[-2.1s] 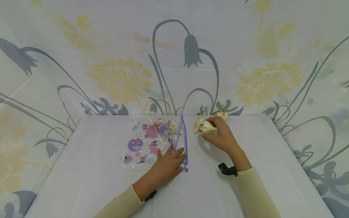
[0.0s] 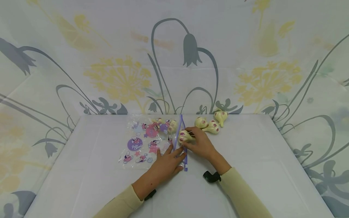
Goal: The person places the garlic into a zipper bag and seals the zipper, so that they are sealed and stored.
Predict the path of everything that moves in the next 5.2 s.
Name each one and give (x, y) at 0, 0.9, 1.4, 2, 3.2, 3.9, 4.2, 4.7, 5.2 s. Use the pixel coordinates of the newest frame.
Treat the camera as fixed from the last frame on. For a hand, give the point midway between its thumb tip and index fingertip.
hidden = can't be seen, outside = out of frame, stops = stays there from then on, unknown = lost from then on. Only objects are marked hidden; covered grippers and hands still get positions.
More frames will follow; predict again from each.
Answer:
garlic bulb: (185, 136) (179, 133) (175, 131) (170, 130) (161, 132) stops
right hand: (186, 136) (183, 132) (181, 130) (177, 132) (176, 134) (183, 132) (201, 126) (222, 121) (219, 123)

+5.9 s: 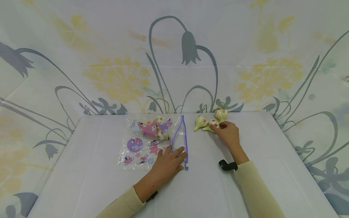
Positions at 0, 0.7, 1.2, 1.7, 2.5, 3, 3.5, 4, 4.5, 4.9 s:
garlic bulb: (214, 125) (214, 124) (206, 126) (197, 131) (185, 134) (182, 133) (176, 132) (170, 133) (163, 133) (163, 134)
right hand: (216, 126) (216, 125) (208, 127) (198, 131) (187, 133) (186, 132) (182, 133) stops

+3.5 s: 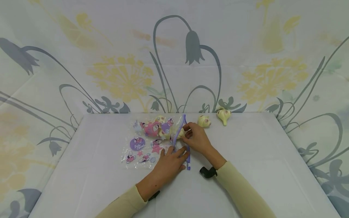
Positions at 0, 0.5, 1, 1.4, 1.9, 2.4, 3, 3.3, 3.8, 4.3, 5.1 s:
garlic bulb: (178, 132) (172, 132) (166, 132) stops
right hand: (184, 133) (180, 134) (180, 133) (181, 133) (191, 128) (208, 118) (224, 114) (226, 114) (227, 115) (227, 116) (223, 114)

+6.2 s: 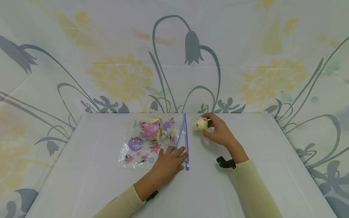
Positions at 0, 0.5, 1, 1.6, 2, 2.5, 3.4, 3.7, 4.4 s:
garlic bulb: (201, 124) (197, 127) (191, 133) (185, 134) (183, 134) (177, 132) (168, 129) stops
right hand: (204, 124) (199, 127) (193, 132) (189, 133) (187, 133) (182, 135) (178, 132) (175, 131) (184, 131)

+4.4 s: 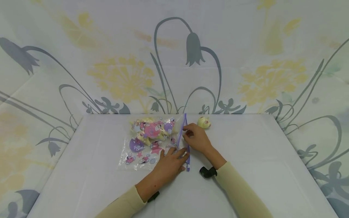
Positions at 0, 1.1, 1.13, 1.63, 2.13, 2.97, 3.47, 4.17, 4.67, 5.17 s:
garlic bulb: (204, 123) (204, 123) (204, 123) (203, 123) (204, 123) (200, 126) (196, 129) (188, 135) (185, 136) (181, 135)
right hand: (185, 132) (209, 119) (209, 119) (205, 126) (206, 124) (202, 127) (198, 130) (192, 134) (189, 135) (185, 135)

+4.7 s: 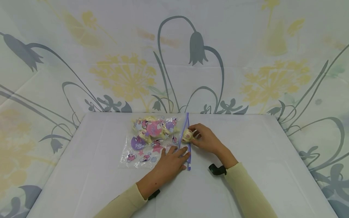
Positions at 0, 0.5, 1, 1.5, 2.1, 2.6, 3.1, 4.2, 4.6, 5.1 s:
garlic bulb: (187, 135) (183, 134) (177, 132) (172, 132) (169, 130) stops
right hand: (191, 134) (187, 134) (181, 135) (179, 132) (176, 128) (176, 130) (181, 132) (190, 143) (195, 146) (198, 152)

